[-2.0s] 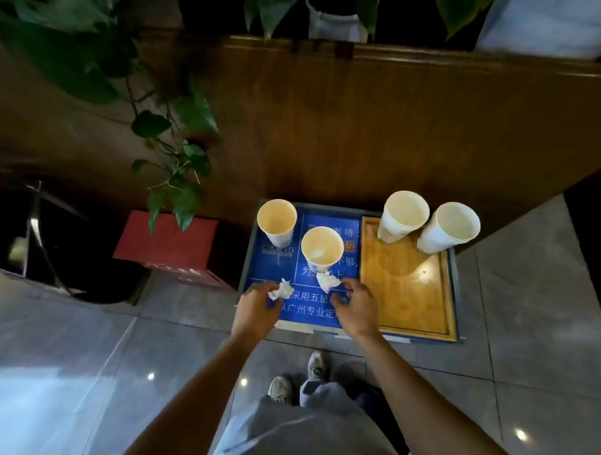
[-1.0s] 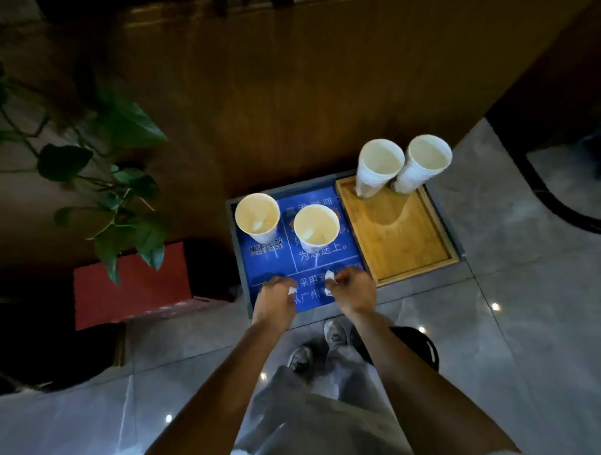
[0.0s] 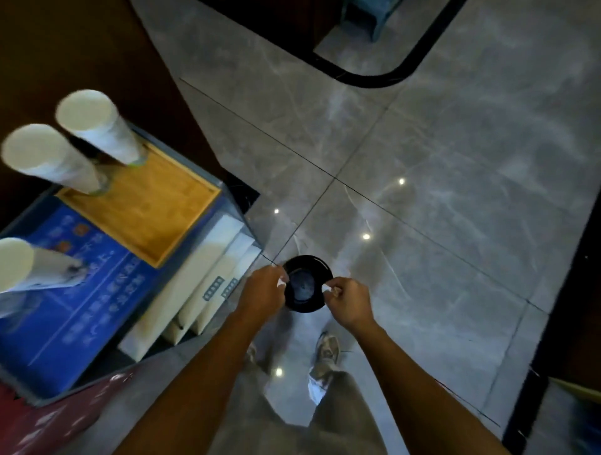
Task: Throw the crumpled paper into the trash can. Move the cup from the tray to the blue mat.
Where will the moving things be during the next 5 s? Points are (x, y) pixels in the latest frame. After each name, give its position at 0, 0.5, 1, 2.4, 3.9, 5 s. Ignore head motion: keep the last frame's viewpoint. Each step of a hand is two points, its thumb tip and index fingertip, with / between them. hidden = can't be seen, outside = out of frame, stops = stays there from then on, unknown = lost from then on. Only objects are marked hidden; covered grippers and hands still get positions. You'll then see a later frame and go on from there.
crumpled white paper: (281, 282) (302, 279) hidden (299, 288) hidden hidden
crumpled white paper: (328, 289) (331, 287) (309, 285) (310, 285) hidden hidden
tall white paper cup: (49, 158) (49, 158) (49, 158) (49, 158) (49, 158) (62, 151)
left hand: (281, 284)/(286, 279) (299, 282)/(301, 281) (297, 286)/(298, 286) (296, 343)/(285, 347) (110, 413)/(116, 419) (29, 142)/(7, 124)
right hand: (326, 293)/(326, 287) (330, 291)/(328, 289) (308, 288)/(310, 288) (320, 351)/(330, 344) (212, 373)/(223, 362) (43, 137)/(45, 108)

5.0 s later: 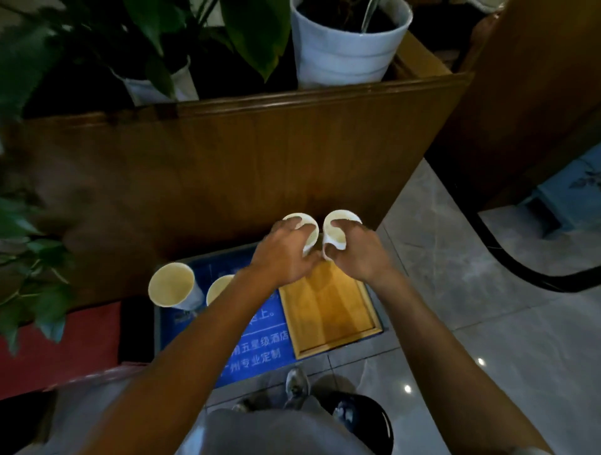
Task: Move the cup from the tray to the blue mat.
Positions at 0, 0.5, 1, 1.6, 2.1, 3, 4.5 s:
tall white paper cup: (301, 232) (303, 238) (299, 246) (253, 241) (189, 242) (188, 268) (198, 279)
tall white paper cup: (339, 232) (331, 237) (331, 240) (305, 232) (262, 233) (239, 276) (240, 299)
short white paper cup: (221, 290) (221, 290) (221, 290) (221, 290) (221, 290) (221, 290) (230, 315)
left hand: (320, 251)/(311, 225) (315, 250)/(316, 213) (311, 257)/(310, 223) (251, 263)/(245, 213) (154, 283)/(143, 209) (163, 298)/(158, 252) (185, 308)/(181, 264)
right hand: (324, 246)/(333, 224) (330, 246)/(332, 207) (331, 253)/(330, 213) (292, 255)/(293, 204) (230, 274)/(225, 201) (205, 307)/(208, 252) (215, 333)/(215, 281)

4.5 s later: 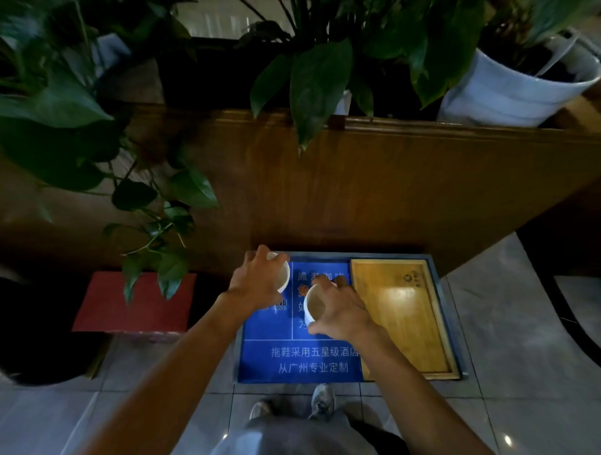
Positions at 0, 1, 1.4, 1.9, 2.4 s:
tall white paper cup: (279, 273) (269, 253) stops
tall white paper cup: (316, 303) (295, 251) stops
short white paper cup: (310, 317) (295, 272) stops
left hand: (283, 300)/(286, 258) (270, 281)/(274, 241) stops
right hand: (307, 332)/(313, 282) (287, 274)/(296, 235) (285, 274)/(301, 237) (284, 273)/(306, 236) (284, 271)/(308, 235)

